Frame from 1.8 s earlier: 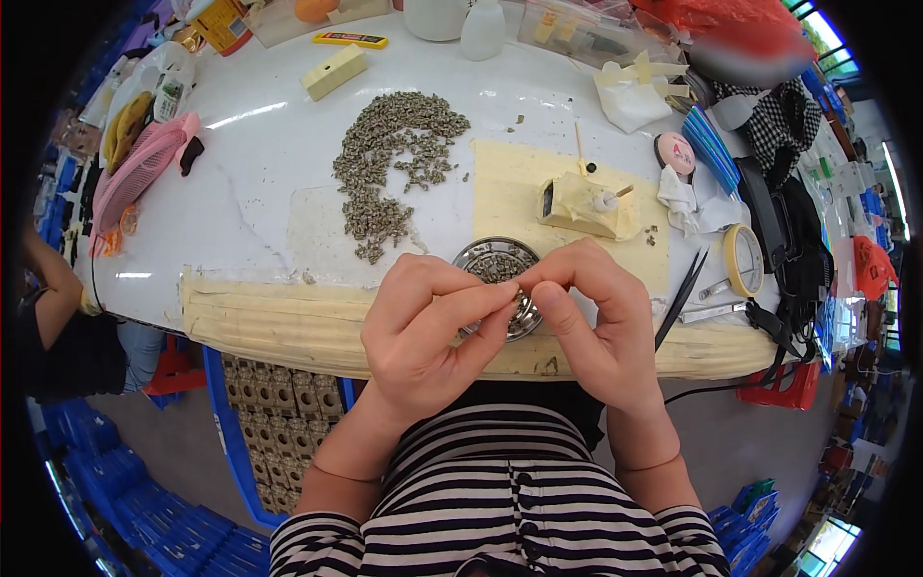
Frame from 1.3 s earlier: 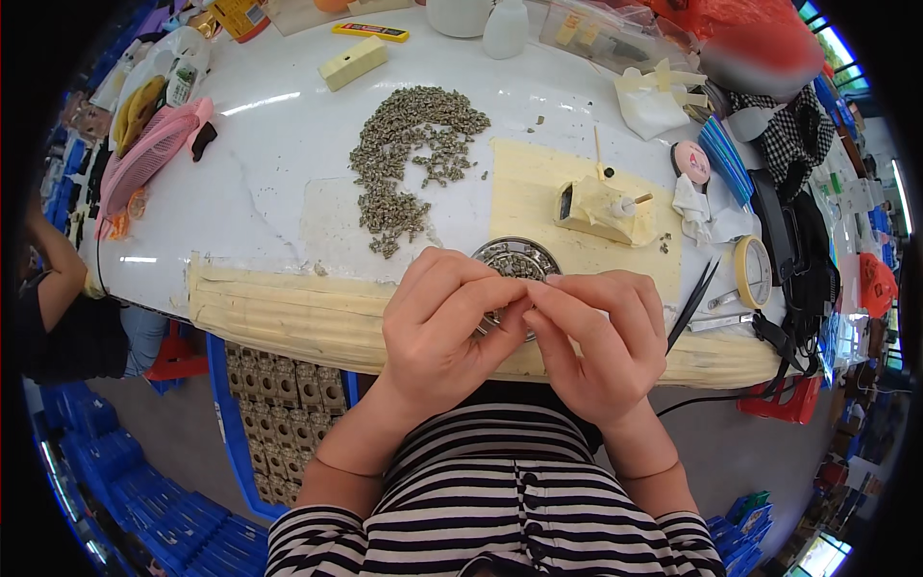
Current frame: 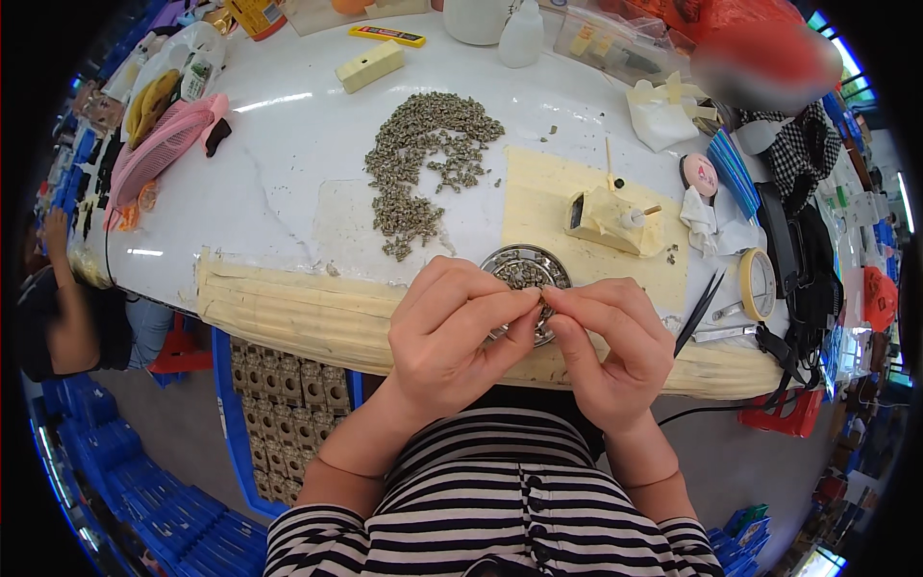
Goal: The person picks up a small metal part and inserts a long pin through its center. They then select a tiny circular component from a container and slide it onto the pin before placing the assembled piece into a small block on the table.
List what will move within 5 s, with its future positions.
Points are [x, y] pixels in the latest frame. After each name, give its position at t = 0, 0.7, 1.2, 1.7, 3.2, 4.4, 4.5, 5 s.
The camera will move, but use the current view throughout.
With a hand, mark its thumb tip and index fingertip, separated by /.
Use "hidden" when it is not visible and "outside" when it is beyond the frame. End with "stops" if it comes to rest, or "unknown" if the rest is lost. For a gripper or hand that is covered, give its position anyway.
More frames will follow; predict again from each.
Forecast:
small grey metal part: [541, 296] [553, 308] [546, 306] [556, 314] [555, 306] stops
left hand: [526, 309]/[530, 293] [532, 321]/[544, 311] [530, 315]/[538, 300] [530, 324]/[547, 312] [532, 318]/[544, 301] [528, 317]/[539, 306] [529, 320]/[540, 309] [533, 329]/[554, 321]
right hand: [545, 321]/[550, 289] [549, 314]/[563, 309] [544, 317]/[560, 299] [545, 325]/[552, 316] [551, 317]/[566, 306] [546, 320]/[556, 299] [544, 322]/[552, 305] [549, 330]/[554, 320]

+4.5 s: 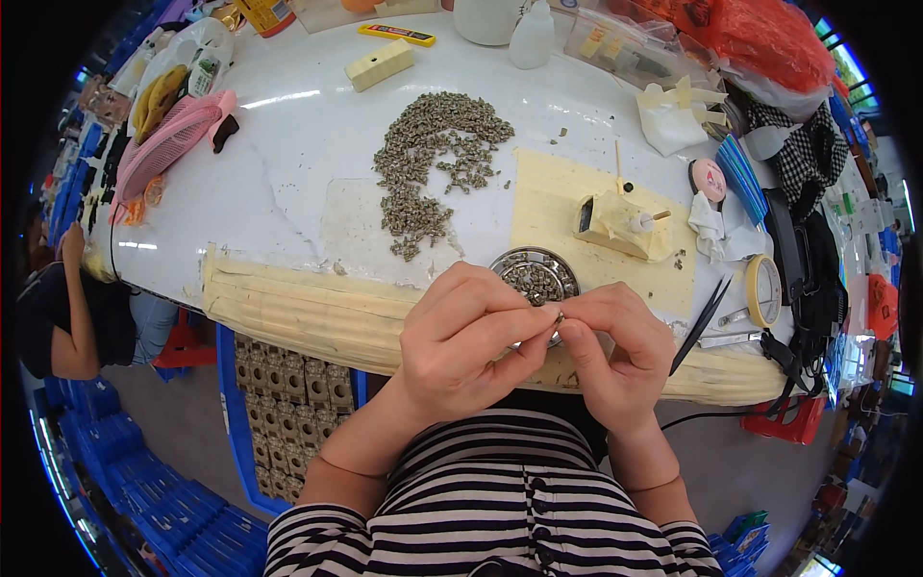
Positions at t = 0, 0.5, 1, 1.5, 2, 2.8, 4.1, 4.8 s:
left hand: [536, 323]/[548, 313] [540, 332]/[562, 325] [536, 343]/[562, 332] [535, 317]/[543, 305] [543, 328]/[553, 315] [544, 328]/[553, 312] [532, 329]/[543, 312] [538, 320]/[544, 309]
right hand: [551, 326]/[560, 309] [556, 333]/[561, 324] [562, 343]/[567, 333] [546, 330]/[560, 311] [563, 324]/[567, 327] [563, 320]/[565, 320] [549, 320]/[554, 320] [555, 308]/[560, 309]

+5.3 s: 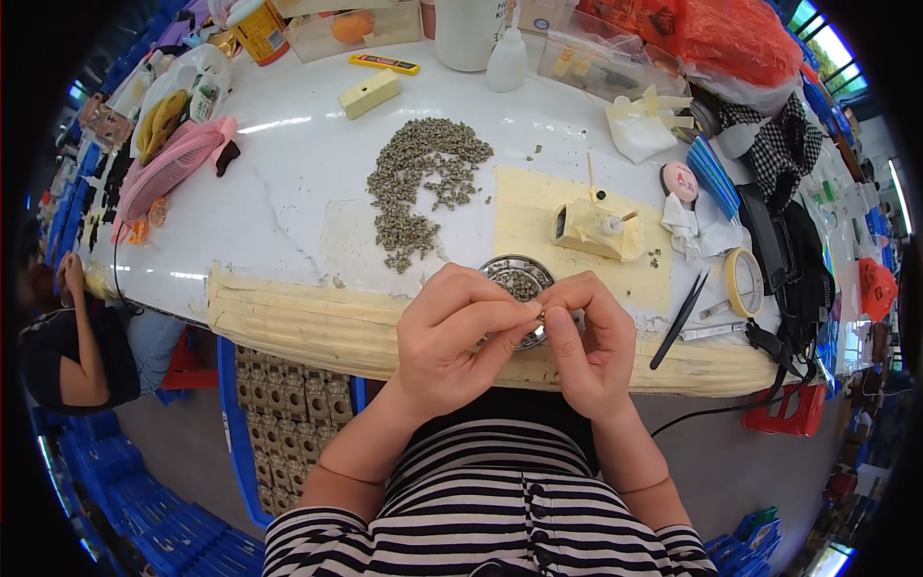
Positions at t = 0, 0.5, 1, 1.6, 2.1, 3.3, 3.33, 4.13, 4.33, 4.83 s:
thin wooden-handled pin: [629, 216] [629, 216] [629, 216] [629, 216] [629, 216] [629, 216] [629, 216] [587, 287] [570, 295] [566, 298]
right hand: [542, 312]/[544, 312] [546, 313]/[544, 314] [541, 319]/[549, 313] [542, 322]/[540, 319] [532, 334]/[547, 320] [645, 264]/[656, 245] [648, 255]/[660, 236] [609, 281]/[603, 268] [601, 288]/[589, 277] [586, 293]/[581, 282]

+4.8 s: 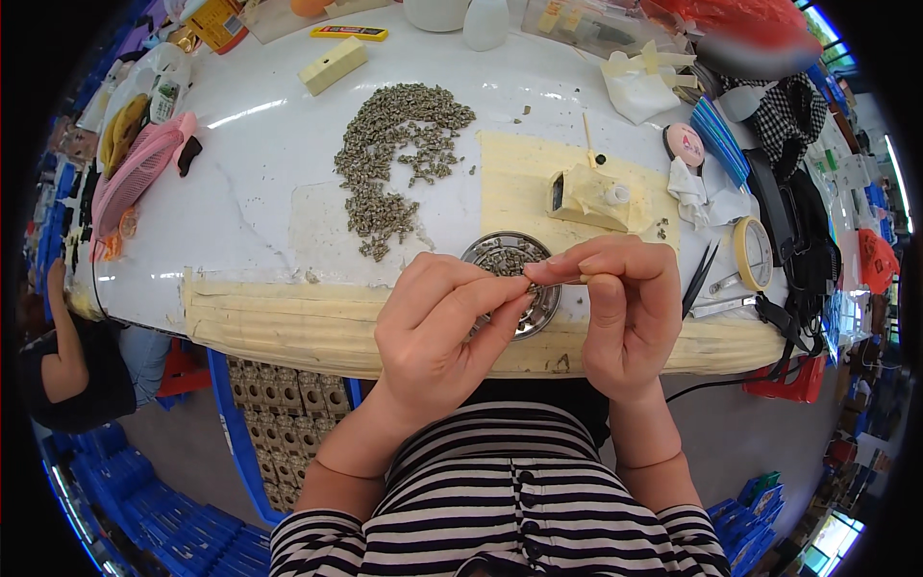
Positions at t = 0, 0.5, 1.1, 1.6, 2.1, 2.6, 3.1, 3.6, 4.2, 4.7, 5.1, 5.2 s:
small grey metal part: [531, 287] [530, 290] [524, 289] [533, 296] [526, 292] [537, 299] [538, 301] [528, 306] [538, 302] [539, 308] [528, 305] [530, 303]
thin wooden-handled pin: [568, 283] [599, 271] [635, 185] stops
left hand: [513, 298]/[515, 282] [512, 297]/[515, 282] [505, 301]/[511, 286] [516, 304]/[521, 287] [511, 300]/[511, 284] [517, 315]/[525, 299] [514, 320]/[523, 301] [515, 316]/[519, 297] [511, 318]/[523, 298] [513, 318]/[522, 306] [511, 315]/[515, 297] [511, 316]/[515, 299]
right hand: [591, 276]/[584, 262] [634, 263]/[625, 248] [622, 223]/[633, 199] [533, 299]/[547, 287] [530, 314]/[533, 281] [537, 311]/[540, 293] [532, 312]/[526, 282] [528, 318]/[535, 299] [531, 323]/[540, 296] [529, 319]/[531, 296] stops

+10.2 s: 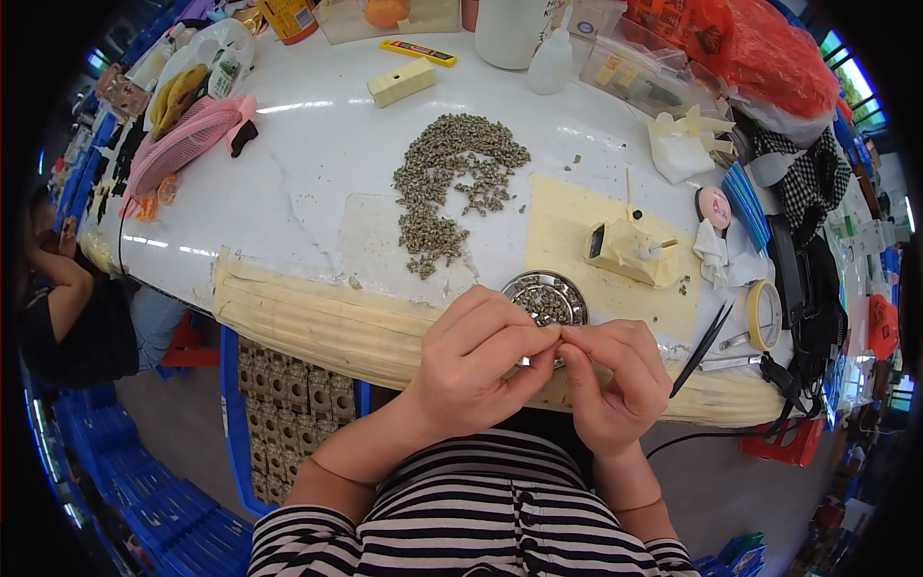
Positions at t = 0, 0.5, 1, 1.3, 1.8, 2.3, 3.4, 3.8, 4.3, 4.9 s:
small grey metal part: [560, 339] [566, 343] [566, 339] [563, 341] [573, 348] [560, 327] [557, 323] [521, 308] [455, 254] [462, 256]
left hand: [544, 343]/[554, 331] [546, 349]/[557, 340] [545, 348]/[555, 337] [545, 347]/[553, 338] [549, 357]/[563, 350] [541, 334]/[549, 324] [535, 329]/[544, 318] [500, 316]/[507, 305] [446, 268]/[446, 256] [450, 260]/[442, 249]
right hand: [555, 346]/[570, 330] [557, 348]/[564, 328] [558, 349]/[577, 336] [555, 349]/[569, 331] [555, 352]/[570, 345] [559, 343]/[574, 323] [576, 338]/[588, 326] [590, 333]/[595, 324] stops

